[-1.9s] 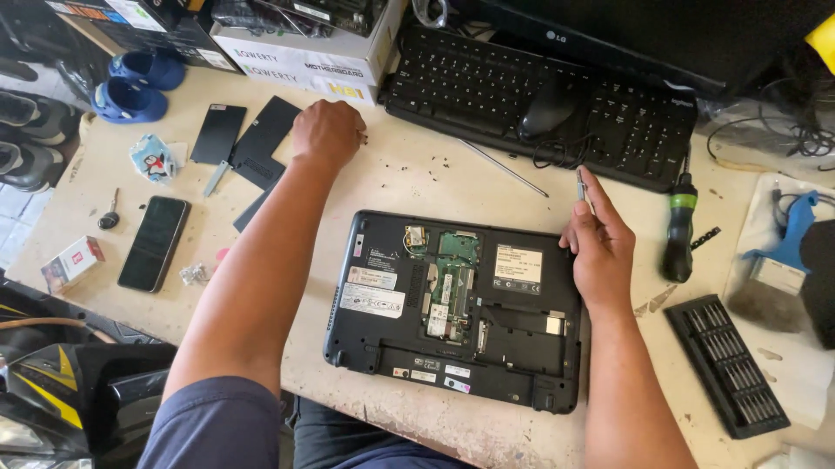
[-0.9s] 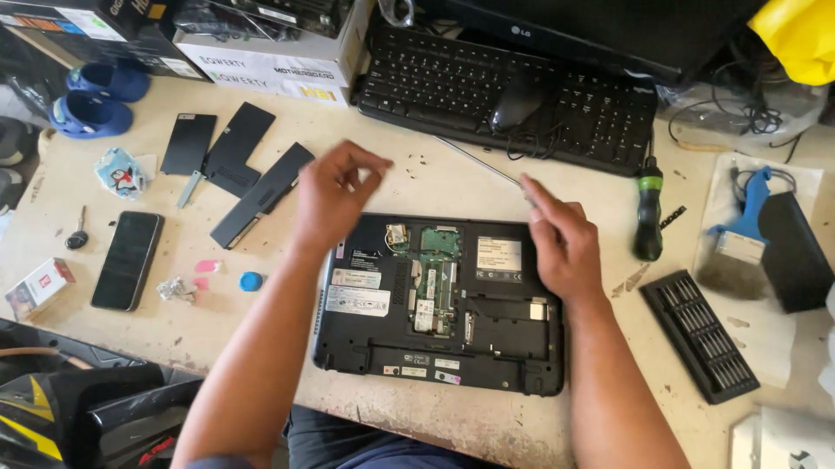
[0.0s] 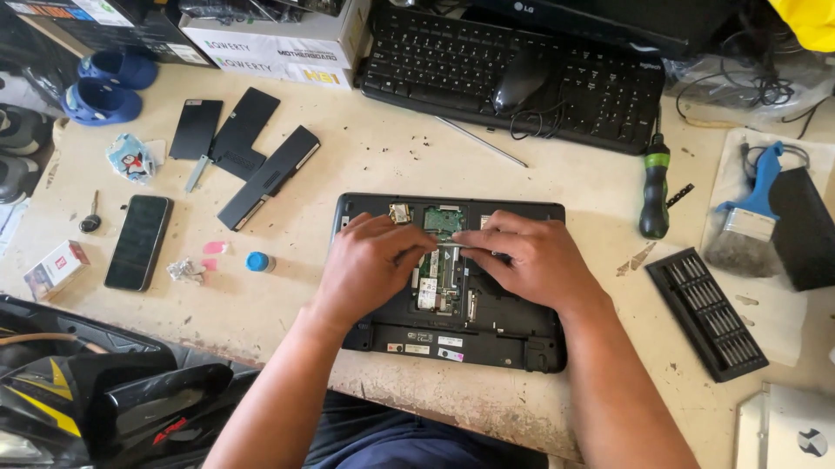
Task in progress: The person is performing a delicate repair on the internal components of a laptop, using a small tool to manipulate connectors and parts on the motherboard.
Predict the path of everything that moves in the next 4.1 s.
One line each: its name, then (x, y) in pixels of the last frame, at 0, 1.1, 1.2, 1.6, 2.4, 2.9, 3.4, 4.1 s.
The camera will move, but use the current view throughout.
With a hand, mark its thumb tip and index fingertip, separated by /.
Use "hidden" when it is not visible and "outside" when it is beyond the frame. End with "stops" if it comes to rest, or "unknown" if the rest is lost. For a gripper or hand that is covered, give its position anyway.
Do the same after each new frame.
silver precision screwdriver: (465, 244) (532, 203) (542, 199) (560, 195) (593, 192) (615, 205) (591, 235) (381, 292)
left hand: (426, 244)/(430, 245) (368, 245)/(363, 215) (338, 244)/(354, 219) (283, 219)/(341, 194) (417, 200)/(419, 181) (344, 142)/(369, 146) (354, 146)/(365, 155) (356, 148)/(368, 158)
right hand: (464, 252)/(456, 245) (543, 192)/(575, 168) (555, 188)/(586, 165) (572, 185)/(597, 163) (605, 177)/(623, 162) (629, 188)/(640, 170) (603, 221)/(606, 233) (377, 312)/(382, 290)

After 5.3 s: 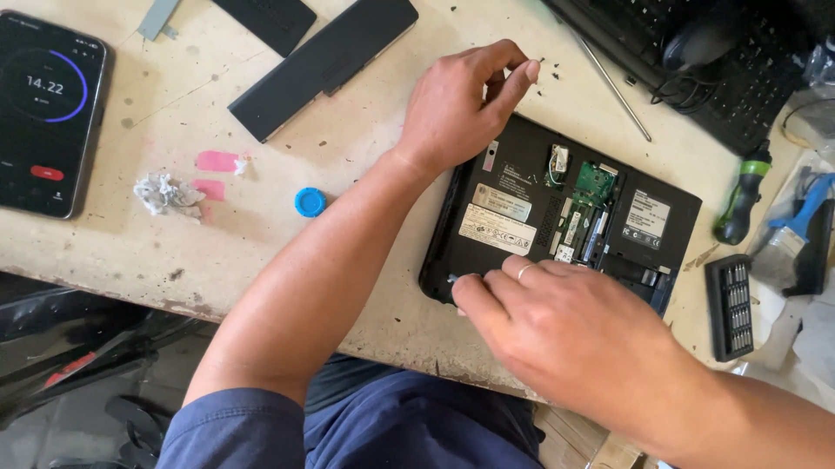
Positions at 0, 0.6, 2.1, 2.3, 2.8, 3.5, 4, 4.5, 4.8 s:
left hand: (535, 70)/(520, 83) (533, 72)/(519, 81) outside/(488, 17) outside/(487, 18) outside/(491, 20) stops
right hand: (496, 311)/(488, 307) (491, 306)/(484, 320) (482, 309)/(467, 314) (495, 309)/(481, 320) (484, 303)/(481, 310) (453, 298)/(483, 292) (497, 299)/(495, 310) (506, 307)/(485, 311) (448, 297)/(482, 291)

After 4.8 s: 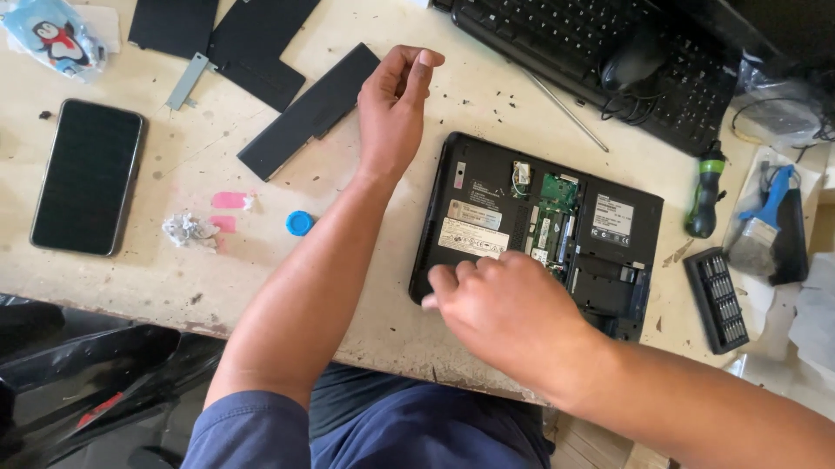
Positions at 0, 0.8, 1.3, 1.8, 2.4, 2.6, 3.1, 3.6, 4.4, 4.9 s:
silver precision screwdriver: hidden hidden (441, 285) hidden hidden hidden hidden (542, 252) (587, 178) (595, 204)
left hand: (426, 58)/(439, 69) (422, 55)/(438, 68) (428, 56)/(442, 70) (427, 57)/(441, 70) (426, 56)/(441, 70) (427, 57)/(441, 71) (425, 58)/(441, 68) (460, 75)/(469, 82) (517, 157)/(524, 143) (522, 169)/(524, 158)
right hand: (427, 298)/(457, 291) (464, 280)/(458, 289) (485, 299)/(483, 312) (470, 299)/(460, 309) (452, 290)/(460, 306) (475, 294)/(455, 298) (499, 291)/(454, 280) (524, 261)/(498, 232) (572, 187)/(563, 160) (581, 212)/(577, 192)

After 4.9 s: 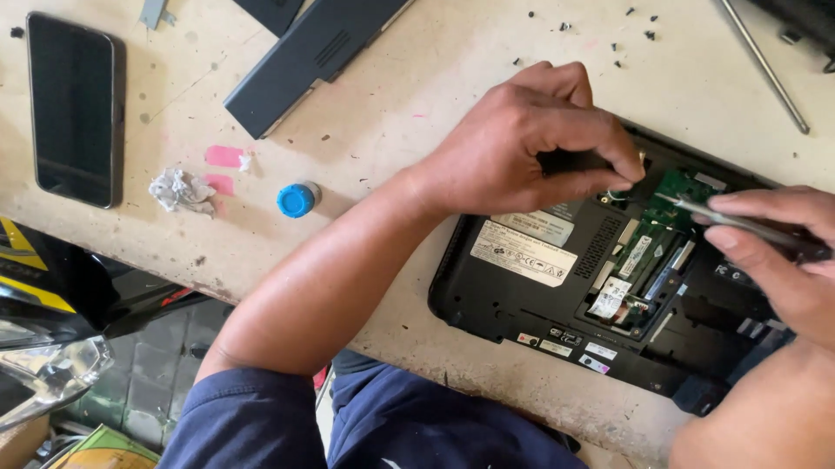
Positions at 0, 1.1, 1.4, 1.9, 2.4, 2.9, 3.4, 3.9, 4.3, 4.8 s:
silver precision screwdriver: (746, 227) (701, 197) (720, 207) (729, 199) (766, 183) outside outside outside outside outside
left hand: (629, 189)/(637, 172) (620, 176)/(635, 159) (618, 180)/(628, 165) (620, 182)/(632, 161) (618, 191)/(638, 133) (633, 171)/(640, 139) (631, 187)/(648, 120) (634, 125)/(631, 86) (602, 73)/(615, 66) (577, 99)/(616, 68)
right hand: (716, 234)/(721, 199) (708, 214)/(696, 180) (689, 225)/(722, 191) (713, 212)/(726, 187) (778, 196)/(827, 180) outside outside outside outside outside

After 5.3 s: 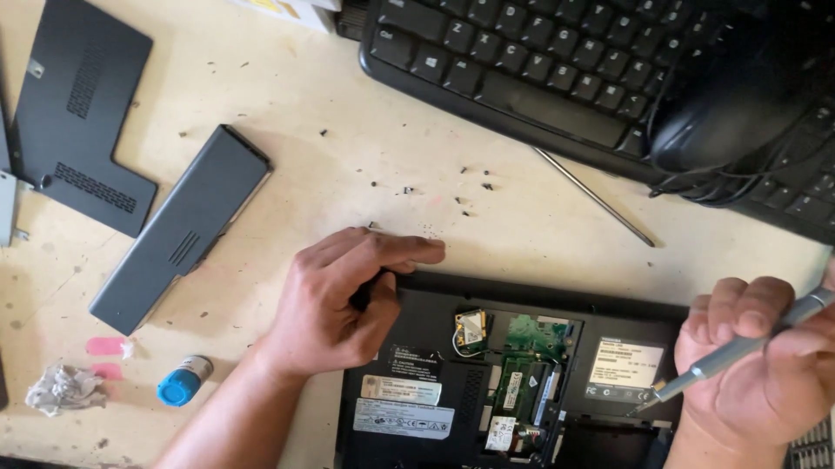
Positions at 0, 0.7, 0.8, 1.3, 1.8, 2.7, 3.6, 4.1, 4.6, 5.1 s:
silver precision screwdriver: (733, 352) (569, 347) (553, 346) (465, 404) (395, 386) (341, 394) (329, 407) hidden hidden hidden
left hand: (380, 282)/(432, 257) (373, 283)/(429, 260) (374, 282)/(425, 258) (346, 264)/(399, 244) (329, 252)/(375, 234) (298, 233)/(333, 237) (292, 233)/(326, 234) (291, 234)/(326, 234) (290, 230)/(324, 230) (316, 213)/(343, 208)
right hand: (804, 336)/(795, 334) (601, 363)/(670, 367) (571, 356)/(627, 357) (503, 432)/(520, 418) (411, 409)/(410, 402) (348, 411)/(384, 435) (348, 417)/(347, 420) (354, 402)/(362, 416) (407, 399)/(377, 424) (357, 394)/(404, 403)

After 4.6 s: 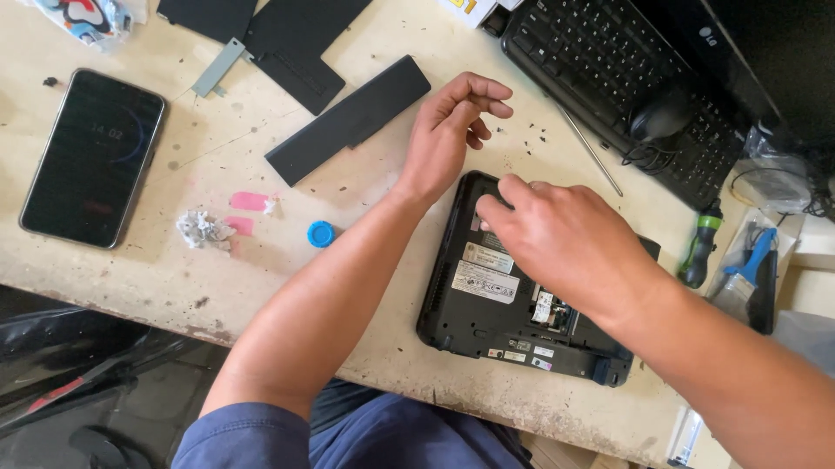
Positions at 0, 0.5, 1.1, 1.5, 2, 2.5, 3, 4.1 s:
silver precision screwdriver: hidden hidden hidden hidden hidden hidden (530, 211) (674, 299)
left hand: (473, 104)/(507, 99) (476, 106)/(507, 96) (476, 104)/(506, 98) (469, 107)/(504, 98) (470, 106)/(504, 99) (470, 107)/(505, 100) (472, 103)/(506, 98) (528, 135)/(551, 138)
right hand: (531, 217)/(518, 225) (489, 224)/(527, 221) (541, 225)/(511, 209) (542, 224)/(505, 206) (537, 221)/(507, 218) (536, 221)/(503, 215) (540, 227)/(523, 205) (669, 306)/(680, 303)

